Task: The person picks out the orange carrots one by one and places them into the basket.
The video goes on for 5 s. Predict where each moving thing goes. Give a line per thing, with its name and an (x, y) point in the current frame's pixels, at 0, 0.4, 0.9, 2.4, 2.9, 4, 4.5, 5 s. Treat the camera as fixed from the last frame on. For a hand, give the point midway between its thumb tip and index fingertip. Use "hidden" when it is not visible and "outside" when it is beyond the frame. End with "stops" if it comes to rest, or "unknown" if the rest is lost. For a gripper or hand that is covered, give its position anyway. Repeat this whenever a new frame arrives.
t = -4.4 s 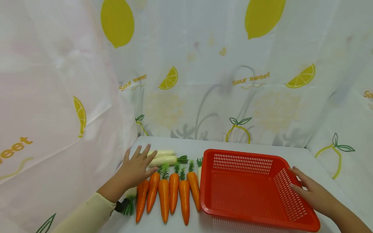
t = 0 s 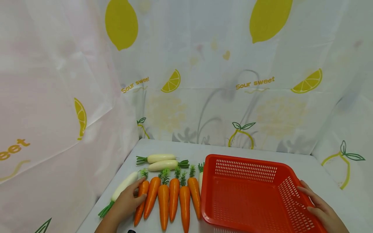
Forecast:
orange carrot: (141, 199) (141, 199) (141, 198) (154, 181) (164, 177) (185, 167) (200, 167) (211, 167)
left hand: (144, 187) (144, 187) (143, 186) (156, 170) (167, 164) (188, 156) (203, 155) (214, 156)

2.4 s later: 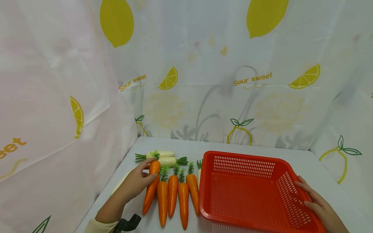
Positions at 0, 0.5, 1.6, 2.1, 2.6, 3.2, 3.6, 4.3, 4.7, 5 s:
orange carrot: (153, 179) (162, 174) (182, 164) (197, 164) (208, 164) (225, 165) (234, 167) (248, 173) (256, 177) (265, 183)
left hand: (154, 167) (165, 162) (186, 153) (201, 152) (212, 153) (228, 156) (237, 158) (251, 166) (259, 170) (268, 176)

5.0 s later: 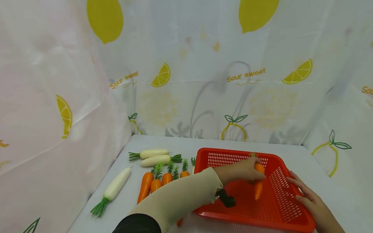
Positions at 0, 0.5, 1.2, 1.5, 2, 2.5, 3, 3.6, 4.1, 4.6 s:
orange carrot: (259, 179) (269, 186) (272, 198) stops
left hand: (261, 173) (270, 180) (270, 183) (266, 184) (270, 184) (259, 167) (233, 149) (210, 161) (194, 171) (172, 175)

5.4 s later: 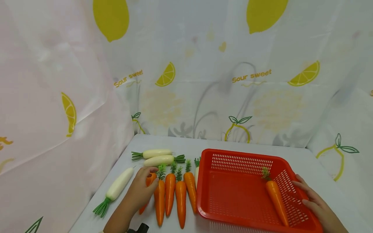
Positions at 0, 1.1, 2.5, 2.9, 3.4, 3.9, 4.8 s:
left hand: (155, 174) (149, 176) (148, 181) (147, 181) (147, 178) (145, 174) (145, 173)

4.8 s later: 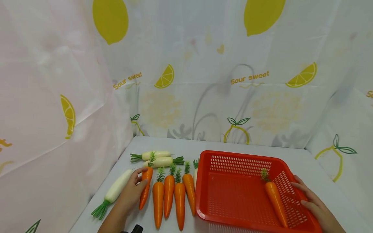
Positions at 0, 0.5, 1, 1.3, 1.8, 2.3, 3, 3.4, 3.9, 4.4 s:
orange carrot: (145, 186) (151, 183) (153, 177) (157, 172) (171, 164) (188, 163) (213, 168) (223, 171) (232, 172) (240, 178)
left hand: (144, 174) (148, 173) (151, 166) (157, 161) (170, 155) (188, 152) (216, 159) (226, 162) (237, 166) (245, 172)

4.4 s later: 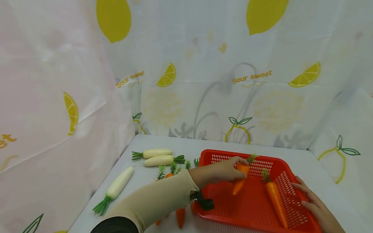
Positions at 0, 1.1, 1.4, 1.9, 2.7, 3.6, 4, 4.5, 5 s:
orange carrot: (240, 177) (259, 188) (261, 193) (264, 203) stops
left hand: (245, 172) (262, 183) (263, 188) (264, 194) (263, 191) (261, 172) (249, 157) (229, 149) (202, 147)

